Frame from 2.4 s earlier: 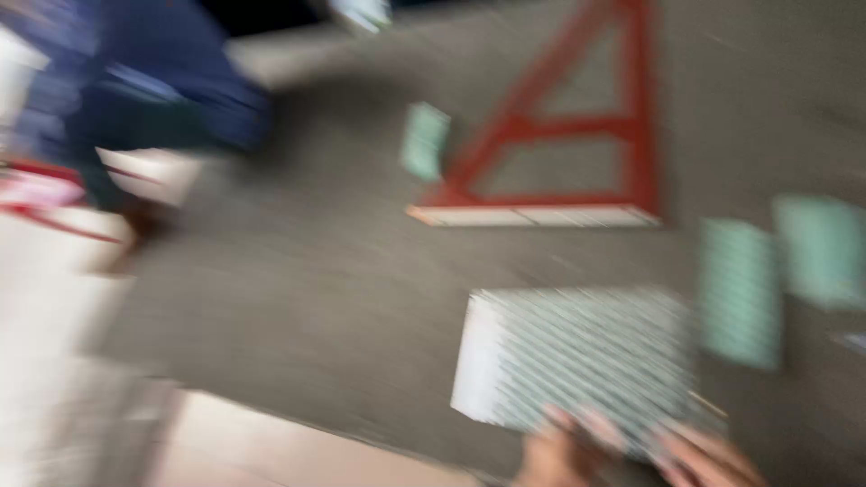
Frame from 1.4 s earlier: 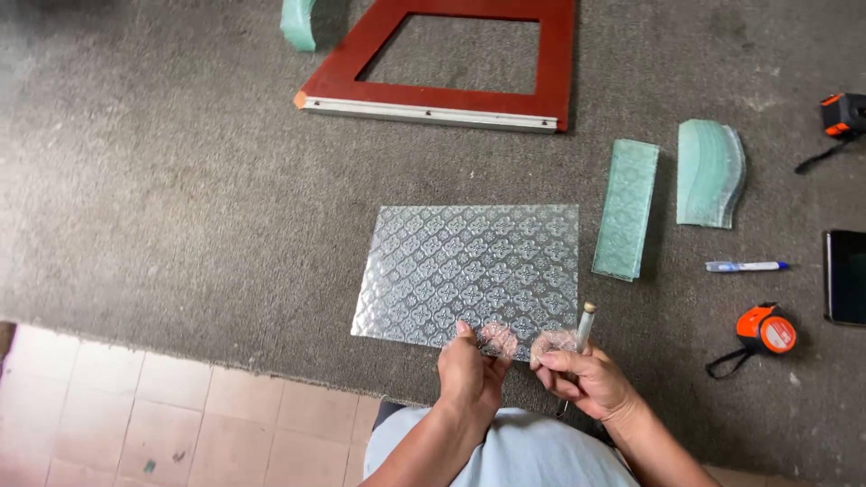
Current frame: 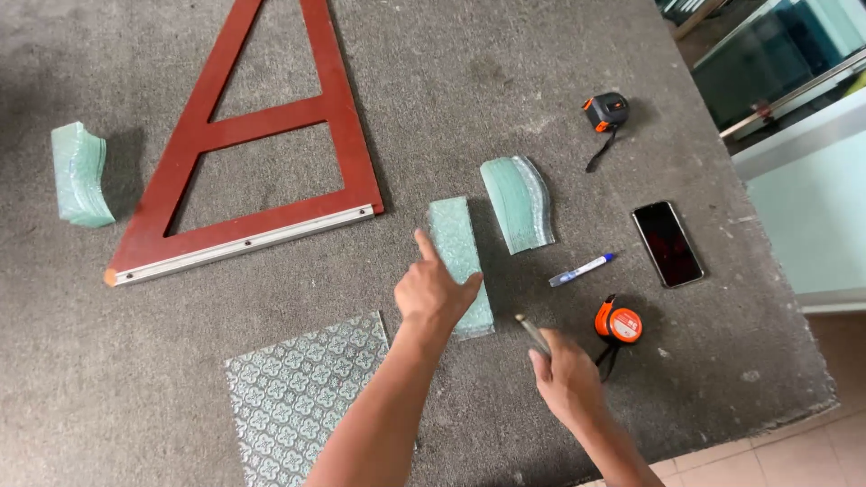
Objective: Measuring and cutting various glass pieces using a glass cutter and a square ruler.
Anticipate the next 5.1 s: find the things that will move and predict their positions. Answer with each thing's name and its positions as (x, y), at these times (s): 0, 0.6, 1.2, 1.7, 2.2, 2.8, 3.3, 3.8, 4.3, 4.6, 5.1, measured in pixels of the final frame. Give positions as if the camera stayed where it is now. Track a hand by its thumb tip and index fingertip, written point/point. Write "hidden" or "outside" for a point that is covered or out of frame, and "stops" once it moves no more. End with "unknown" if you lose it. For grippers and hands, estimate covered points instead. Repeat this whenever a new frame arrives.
patterned glass strip: (460, 264) (455, 253) (459, 274) (458, 276) (479, 279) stops
metal glass cutter: (544, 345) (566, 351) stops
blue and white marker pen: (582, 269) (573, 263) (635, 316) (654, 320) (621, 395) outside (499, 457) (464, 431) outside (457, 479) (456, 477)
orange and black round tape measure: (618, 322) (618, 322) (612, 323) (627, 328) (589, 399) outside outside outside outside stops
left hand: (482, 279)/(411, 233) (480, 261)/(429, 198) (480, 242)/(442, 200) (475, 242)/(436, 202) (459, 242)/(414, 199) outside outside outside outside/(265, 483) stops
right hand: (528, 355)/(543, 340) (585, 275)/(582, 261) (589, 340)/(626, 299) (604, 341)/(641, 305) (562, 419)/(600, 372) outside (465, 457)/(477, 442) (437, 432)/(451, 419) (454, 478)/(460, 477) (430, 468)/(429, 458) (426, 466)/(429, 459)

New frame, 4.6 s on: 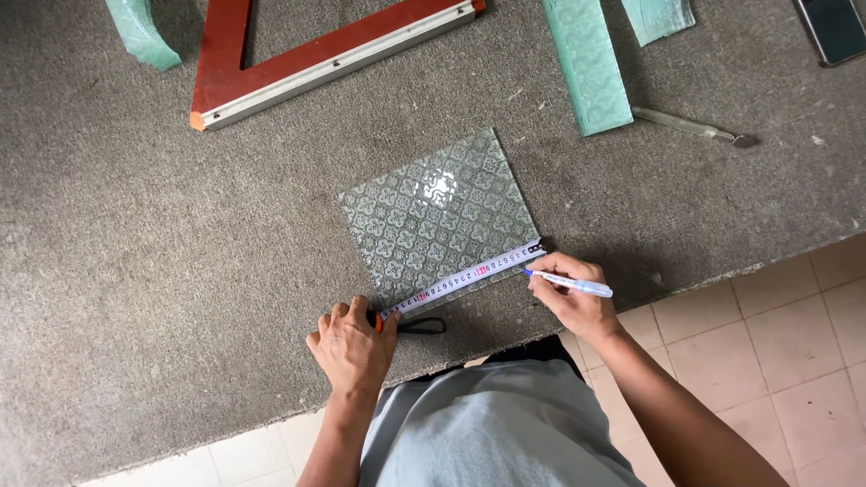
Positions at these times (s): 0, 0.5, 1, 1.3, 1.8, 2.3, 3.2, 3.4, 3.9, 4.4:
blue and white marker pen: (568, 283) (566, 279) (565, 280) (569, 281) (607, 259) (499, 161) (486, 164) (484, 168) (518, 206) (566, 357)
orange and black round tape measure: (374, 322) (377, 323) (377, 323) (379, 324) (339, 242) (319, 221) (323, 217) (320, 220) (320, 234) (538, 290)
left hand: (398, 316)/(368, 311) (399, 319)/(370, 312) (400, 321)/(371, 314) (400, 321)/(372, 315) (369, 244)/(344, 245) (358, 232)/(340, 227) (359, 229)/(337, 228) (357, 229)/(334, 228) (355, 234)/(330, 230) (508, 255)/(520, 267)
right hand: (534, 279)/(530, 271) (529, 279)/(530, 273) (530, 282)/(532, 280) (533, 283)/(533, 282) (562, 259)/(561, 256) (482, 193)/(484, 188) (478, 184)/(480, 179) (477, 185)/(480, 181) (493, 197)/(490, 195) (538, 305)/(535, 272)

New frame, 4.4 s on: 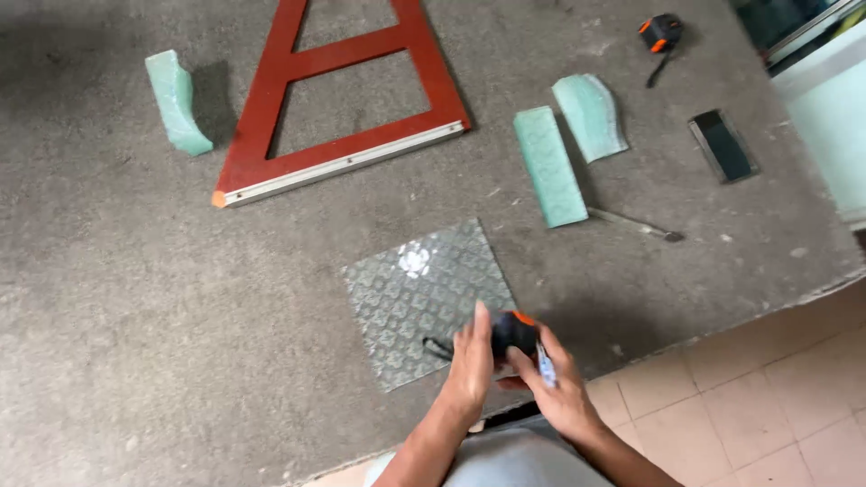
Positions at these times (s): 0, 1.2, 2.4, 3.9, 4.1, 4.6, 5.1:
patterned glass sheet: (428, 300) (455, 290) (408, 282) stops
metal glass cutter: (636, 225) (636, 225) (510, 361) (489, 338) (486, 336) (495, 335) outside
blue and white marker pen: (544, 363) (596, 162) (608, 178) stops
orange and black round tape measure: (513, 334) hidden (628, 190) stops
red triangular square ruler: (346, 53) (346, 53) (341, 253) (333, 255) (328, 254) (329, 252) (358, 222)
left hand: (485, 310)/(493, 325) (392, 260)/(343, 240) (406, 405)/(388, 341) (410, 380)/(389, 336) (410, 381)/(388, 337) (418, 378)/(395, 330) (464, 317)/(471, 308)
right hand: (513, 350)/(508, 325) (555, 189)/(553, 198) (488, 382)/(490, 391) (461, 352)/(459, 357) (458, 351)/(457, 353) (476, 344)/(477, 360) (832, 355)/(798, 353)

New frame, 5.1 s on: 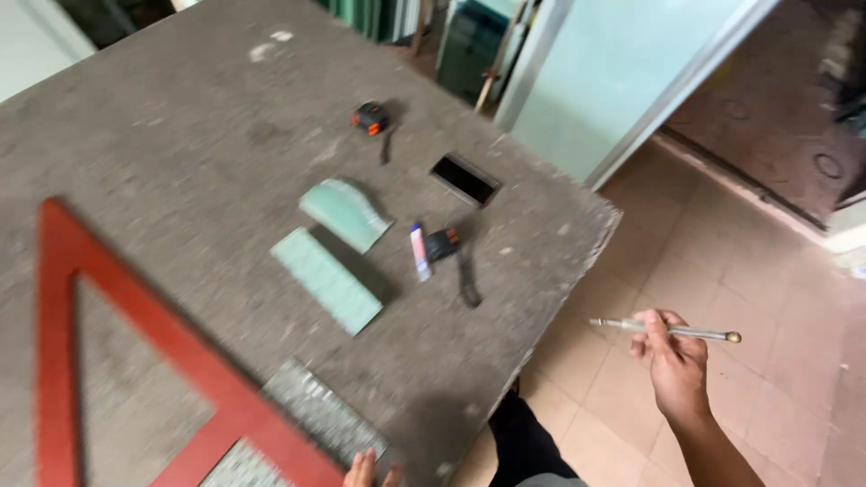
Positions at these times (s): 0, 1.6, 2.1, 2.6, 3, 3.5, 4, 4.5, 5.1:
metal glass cutter: (666, 329) hidden hidden (464, 405) (356, 378) (359, 374) outside (513, 376) (463, 325)
red triangular square ruler: (196, 460) (242, 205) (242, 205) outside outside outside outside outside (36, 285)
left hand: (388, 443)/(388, 431) (569, 197)/(541, 173) (494, 363)/(449, 338) outside outside outside outside outside/(309, 483) (295, 460)/(302, 465)
right hand: (644, 315)/(625, 326) (576, 260)/(567, 257) (588, 286)/(580, 277) (406, 423)/(403, 412) (283, 409)/(292, 409) (291, 400)/(302, 403) outside (475, 398)/(480, 389) (414, 394)/(410, 371)

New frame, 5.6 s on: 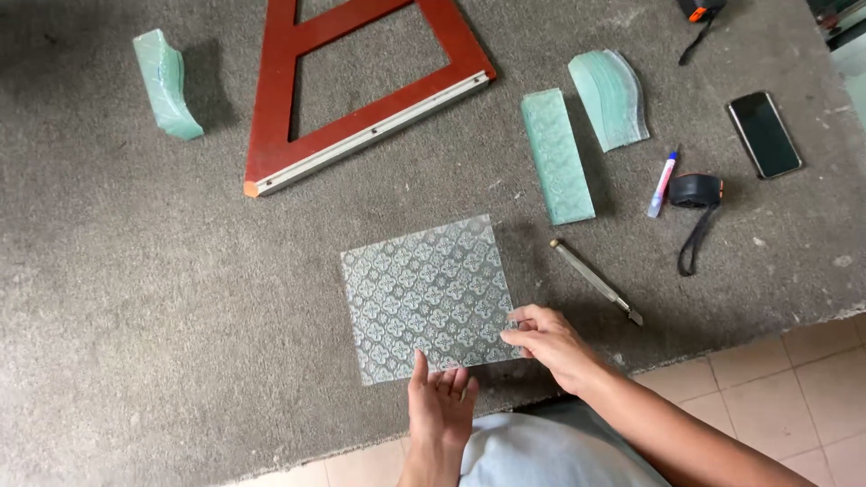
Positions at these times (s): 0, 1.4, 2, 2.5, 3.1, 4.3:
patterned glass sheet: (430, 298) (411, 300) (418, 303) (432, 314) (426, 326) (424, 314)
patterned glass strip: hidden (495, 276) (585, 153) (568, 170) stops
blue and white marker pen: (663, 184) (663, 184) (663, 184) (692, 179) (665, 209) (717, 190)
left hand: (418, 357)/(446, 366) (420, 342)/(440, 339) (464, 367)/(473, 380) (466, 341)/(457, 348) (504, 369)/(499, 371) (523, 377)/(509, 375)
right hand: (504, 333)/(509, 320) (506, 335)/(511, 363) (601, 192)/(601, 220) (668, 200)/(680, 178) (650, 237)/(655, 215) (675, 215)/(717, 191)

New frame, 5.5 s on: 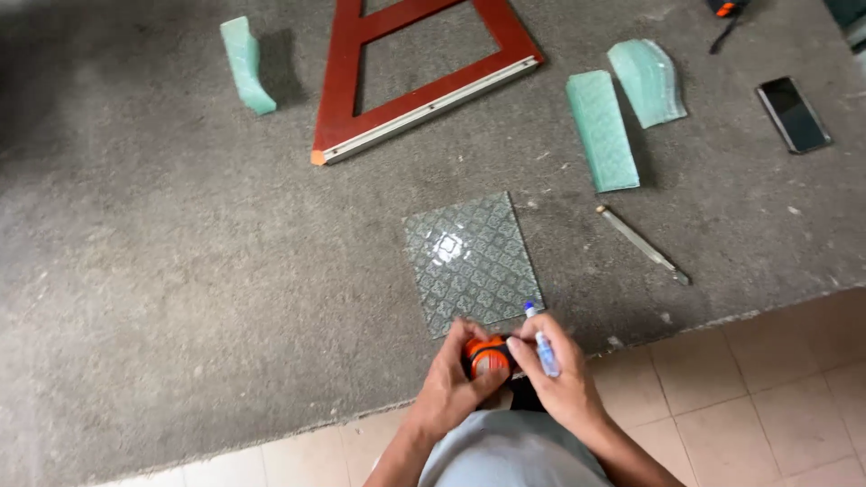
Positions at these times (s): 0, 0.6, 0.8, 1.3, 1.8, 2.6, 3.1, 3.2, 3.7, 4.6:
blue and white marker pen: (540, 340) (604, 317) (589, 285) (585, 286) (571, 311) (562, 309) (565, 308) (573, 304) (587, 279) (515, 211)
orange and black round tape measure: (489, 358) (422, 350) (397, 331) (395, 321) (403, 317) (405, 314) (407, 312) (406, 309) (387, 237) (380, 219)
left hand: (496, 363)/(483, 339) (454, 362)/(432, 347) (416, 335)/(398, 331) (413, 323)/(395, 317) (420, 321)/(397, 312) (422, 319)/(398, 313) (423, 317)/(400, 310) (423, 316)/(400, 310) (404, 252)/(384, 247) (397, 239)/(379, 232)
right hand: (513, 345)/(524, 340) (557, 329)/(579, 323) (554, 295)/(571, 288) (564, 288)/(565, 277) (540, 311)/(540, 306) (530, 310)/(534, 304) (533, 309)/(537, 307) (538, 308)/(541, 307) (550, 285)/(552, 281) (497, 227)/(499, 219)

